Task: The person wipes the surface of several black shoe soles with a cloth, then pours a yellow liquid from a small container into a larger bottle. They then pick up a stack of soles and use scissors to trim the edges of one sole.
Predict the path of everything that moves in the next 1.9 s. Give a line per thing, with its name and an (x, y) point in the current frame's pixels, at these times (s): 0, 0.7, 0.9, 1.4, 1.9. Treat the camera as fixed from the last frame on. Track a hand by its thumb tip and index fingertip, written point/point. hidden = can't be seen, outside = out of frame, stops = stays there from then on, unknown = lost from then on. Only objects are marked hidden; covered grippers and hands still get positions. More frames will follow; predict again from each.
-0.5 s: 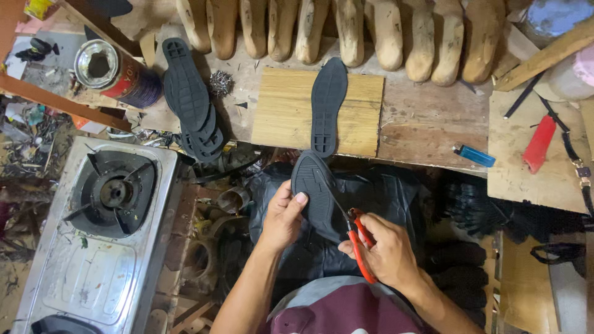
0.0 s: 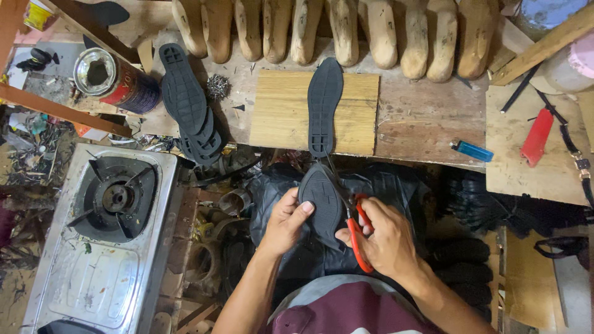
black shoe sole: (321, 202) (319, 198) (316, 198) (302, 199) (295, 204)
scissors with orange-red handles: (352, 213) (359, 211) (362, 217) (375, 224) (384, 234)
left hand: (309, 204)/(314, 191) (309, 202)/(315, 189) (305, 201)/(311, 188) (291, 197)/(298, 181) (284, 202)/(293, 185)
right hand: (334, 234)/(353, 211) (344, 238)/(364, 214) (350, 241)/(369, 220) (368, 253)/(384, 230) (384, 264)/(399, 240)

